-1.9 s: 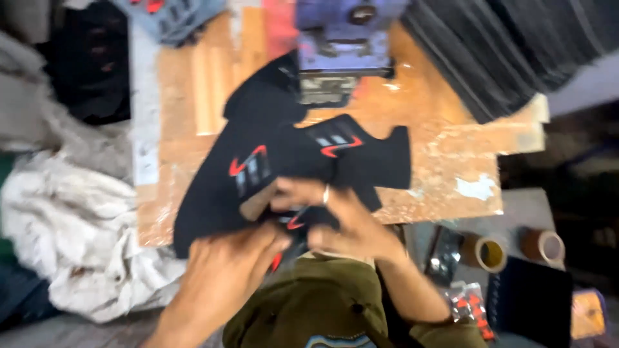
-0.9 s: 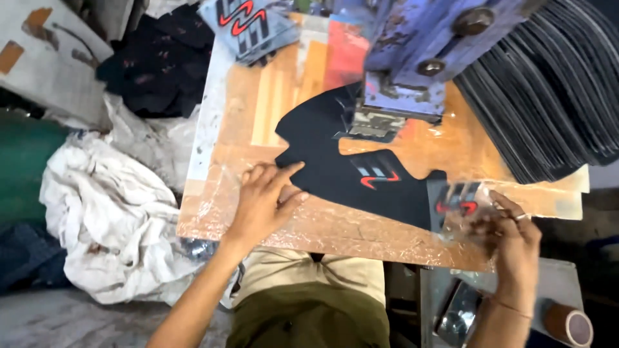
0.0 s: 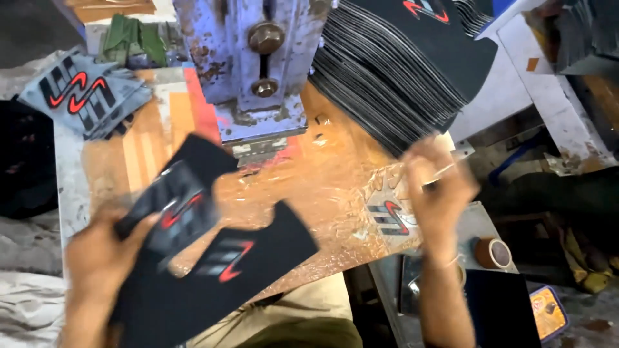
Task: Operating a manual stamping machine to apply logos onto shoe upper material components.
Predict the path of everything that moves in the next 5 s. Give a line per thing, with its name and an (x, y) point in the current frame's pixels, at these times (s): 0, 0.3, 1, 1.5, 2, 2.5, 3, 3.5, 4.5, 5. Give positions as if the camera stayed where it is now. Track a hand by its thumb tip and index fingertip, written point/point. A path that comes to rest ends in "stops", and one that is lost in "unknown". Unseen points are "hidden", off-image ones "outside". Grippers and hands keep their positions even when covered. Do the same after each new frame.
black shoe upper with red logo: (198, 276) (148, 287) (101, 318) stops
black shoe upper with red logo: (426, 34) (421, 13) (296, 187) (271, 253) (250, 205) stops
clear logo transfer film: (389, 208) (389, 208) (389, 208) (389, 208) (389, 208) (416, 209) (209, 212) (257, 147) (256, 152) (256, 154)
clear logo transfer film: (174, 211) (110, 257) (90, 262) stops
left hand: (153, 218)/(123, 216) (77, 276)/(23, 276) (160, 197)/(170, 157) (267, 237)/(235, 178) (243, 174)/(208, 131) (247, 199)/(234, 169) (246, 211)/(239, 174) (250, 199)/(231, 168) (252, 200)/(224, 158) (252, 200)/(224, 158)
right hand: (405, 152)/(416, 144) (400, 45)/outside (355, 221)/(335, 204) (306, 225)/(313, 183) (293, 161)/(305, 132) (422, 227)/(438, 224) (259, 198)/(247, 186) (283, 150)/(286, 141) (279, 158)/(284, 139) (279, 156)/(283, 139)

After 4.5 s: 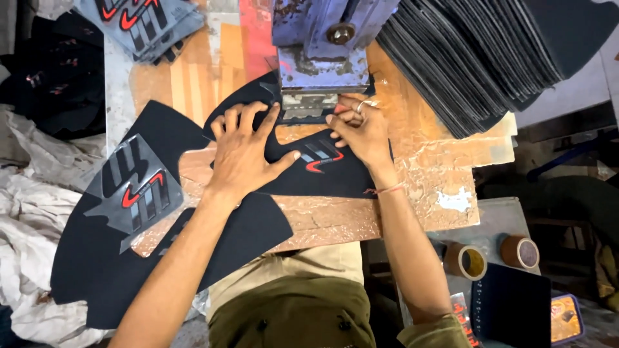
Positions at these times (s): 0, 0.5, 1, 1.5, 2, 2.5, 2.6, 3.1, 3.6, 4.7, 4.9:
black shoe upper with red logo: (131, 246) (131, 246) (131, 246) (159, 261) (229, 235) (222, 234) (197, 225) (33, 44) hidden hidden hidden
clear logo transfer film: (135, 190) (135, 190) (135, 190) (125, 223) (238, 180) (311, 289) (276, 300) hidden hidden hidden hidden
clear logo transfer film: hidden hidden hidden hidden hidden hidden hidden (135, 24) (153, 8) (429, 182) (466, 182)
left hand: (297, 158)/(276, 108) (297, 158)/(276, 109) (294, 158)/(278, 106) (115, 201)/(89, 177) (235, 162)/(236, 144) (224, 171)/(202, 131) (176, 175)/(130, 128) (134, 96)/(104, 74) (154, 15)/(148, 8) (276, 85)/(259, 73) (278, 93)/(272, 78)
right hand: (329, 119)/(337, 99) (329, 117)/(336, 99) (332, 116)/(339, 101) (365, 200)/(366, 190) (252, 151)/(253, 143) (306, 299)/(305, 294) (277, 310)/(275, 305) (364, 204)/(363, 197) (366, 196)/(367, 191) (447, 190)/(466, 179) (512, 121)/(570, 91)

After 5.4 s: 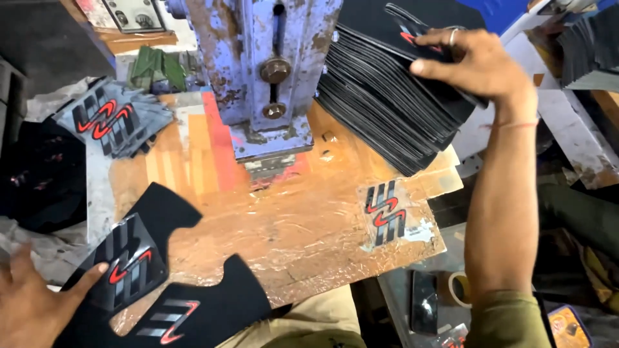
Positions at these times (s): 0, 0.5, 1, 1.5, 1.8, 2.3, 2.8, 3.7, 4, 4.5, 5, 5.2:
black shoe upper with red logo: (145, 295) (94, 315) (94, 315) (94, 315) (94, 315) (94, 315) (94, 315) (94, 315) (94, 315) (94, 315) (147, 335) (220, 274)
black shoe upper with red logo: (416, 39) (371, 111) (263, 249) (253, 213) (257, 209) (247, 214) stops
clear logo transfer film: (126, 261) (112, 250) (112, 250) (112, 250) (112, 250) (112, 250) (112, 250) (112, 250) (112, 250) (112, 250) (120, 310) (212, 239)
clear logo transfer film: (386, 213) (386, 213) (386, 213) (386, 213) (393, 199) (312, 203) (259, 167) (255, 161) (260, 160) hidden hidden hidden
left hand: (99, 261)/(35, 247) (168, 199)/(178, 165) (264, 227)/(225, 176) (251, 180)/(218, 139) (250, 178)/(230, 146) (255, 210)/(247, 177) (254, 208)/(231, 173) (255, 204)/(236, 170) (254, 205)/(237, 170) (229, 203)/(212, 164) (95, 289)/(71, 257) (191, 228)/(191, 209)
right hand: (417, 69)/(424, 41) (405, 198)/(382, 179) (313, 225)/(313, 191) (299, 171)/(308, 142) (335, 191)/(350, 183) (354, 216)/(349, 208) (294, 162)/(292, 155) (293, 162)/(290, 151) (292, 162)/(289, 150) (301, 171)/(304, 156) (308, 242)/(304, 225) (238, 234)/(249, 213)

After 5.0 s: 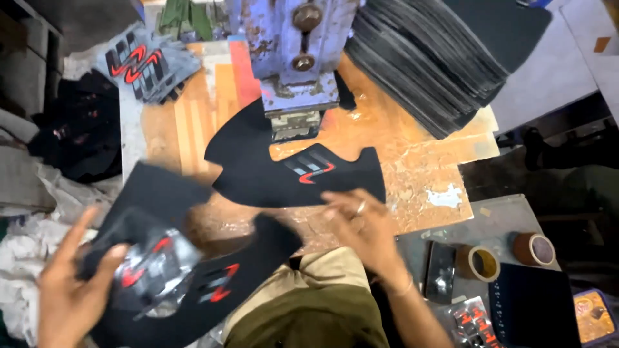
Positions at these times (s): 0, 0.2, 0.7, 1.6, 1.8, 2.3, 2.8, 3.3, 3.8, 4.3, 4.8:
black shoe upper with red logo: (174, 285) (239, 235) (231, 242) (53, 145) hidden hidden hidden hidden hidden hidden hidden
black shoe upper with red logo: (271, 174) (271, 174) (271, 174) (271, 174) (271, 174) (271, 174) (271, 174) (270, 191) (170, 258) (139, 259) (139, 259)
black shoe upper with red logo: (493, 24) (493, 24) (493, 24) (493, 24) (493, 24) (493, 24) (493, 24) (493, 24) outside outside (382, 102)
clear logo transfer film: (150, 261) (233, 202) (228, 198) hidden hidden hidden hidden hidden hidden hidden hidden
clear logo transfer film: hidden hidden hidden hidden hidden hidden hidden (283, 138) (154, 211) (140, 205) (140, 205)
clear logo transfer film: hidden hidden hidden (130, 72) (132, 72) (130, 72) (287, 180) (394, 174) (398, 168) stops
clear logo transfer film: hidden hidden hidden hidden hidden hidden (120, 87) (120, 87) (120, 87) (128, 66) (121, 66)
left hand: (128, 241)/(106, 210) (213, 190)/(214, 171) (215, 158)/(229, 153) (108, 161)/(92, 154) (144, 104)/(110, 75) (128, 104)/(128, 93) (268, 228)/(275, 211) (258, 122)/(248, 110) (132, 203)/(86, 181) (178, 96)/(161, 72) (194, 141)/(199, 114)
right hand: (327, 211)/(324, 193) (258, 198)/(269, 177) (259, 225)/(260, 222) (351, 207)/(350, 197) (348, 198)/(350, 190) (345, 198)/(347, 195) (312, 196)/(308, 182) (418, 189)/(434, 185) (428, 27)/outside (458, 29)/outside (405, 164)/(380, 137)

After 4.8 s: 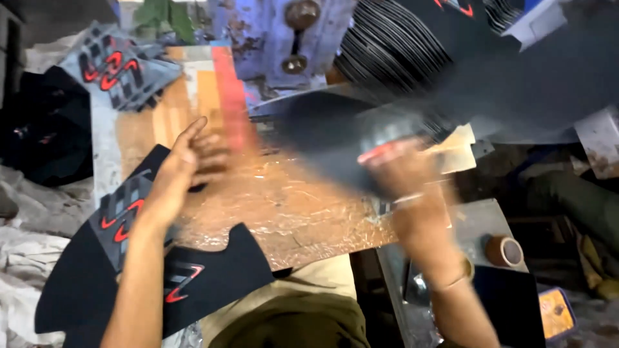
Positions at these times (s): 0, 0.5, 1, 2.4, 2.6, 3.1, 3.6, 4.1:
black shoe upper with red logo: (131, 285) (131, 285) (131, 285) (131, 285) (131, 285) (131, 285) (131, 285) (152, 271)
black shoe upper with red logo: (397, 130) (285, 221) (276, 186) (264, 186) stops
clear logo transfer film: (124, 217) (124, 217) (124, 217) (124, 217) (124, 217) (124, 217) (124, 217) (155, 201)
clear logo transfer film: (400, 190) (400, 190) (400, 190) (293, 141) (292, 141) (289, 139) (290, 140) hidden
left hand: (199, 149)/(203, 121) (280, 195)/(251, 142) (275, 158)/(244, 114) (279, 184)/(259, 139) (279, 184)/(261, 142) (279, 183)/(259, 142) (279, 184)/(260, 142) (169, 190)/(128, 149)
right hand: (409, 188)/(387, 161) (321, 198)/(330, 158) (323, 155)/(335, 127) (316, 143)/(316, 137) (318, 143)/(317, 131) (316, 142)/(316, 130) (315, 142)/(316, 129) (349, 196)/(353, 189)

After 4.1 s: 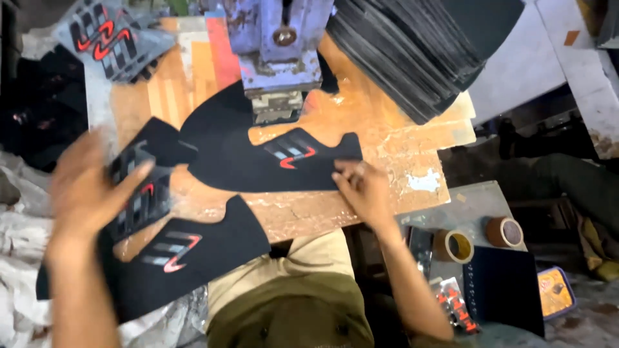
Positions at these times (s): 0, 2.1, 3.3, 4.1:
black shoe upper with red logo: (251, 159) (251, 159) (250, 186) (145, 244)
black shoe upper with red logo: (469, 19) (469, 19) (469, 19) outside
clear logo transfer film: (140, 189) (374, 165) (403, 168) (406, 174)
clear logo transfer film: hidden hidden (247, 130) (118, 202)
right hand: (340, 173)/(344, 166) (398, 171)/(400, 147) (387, 161)/(393, 162) (582, 21)/outside

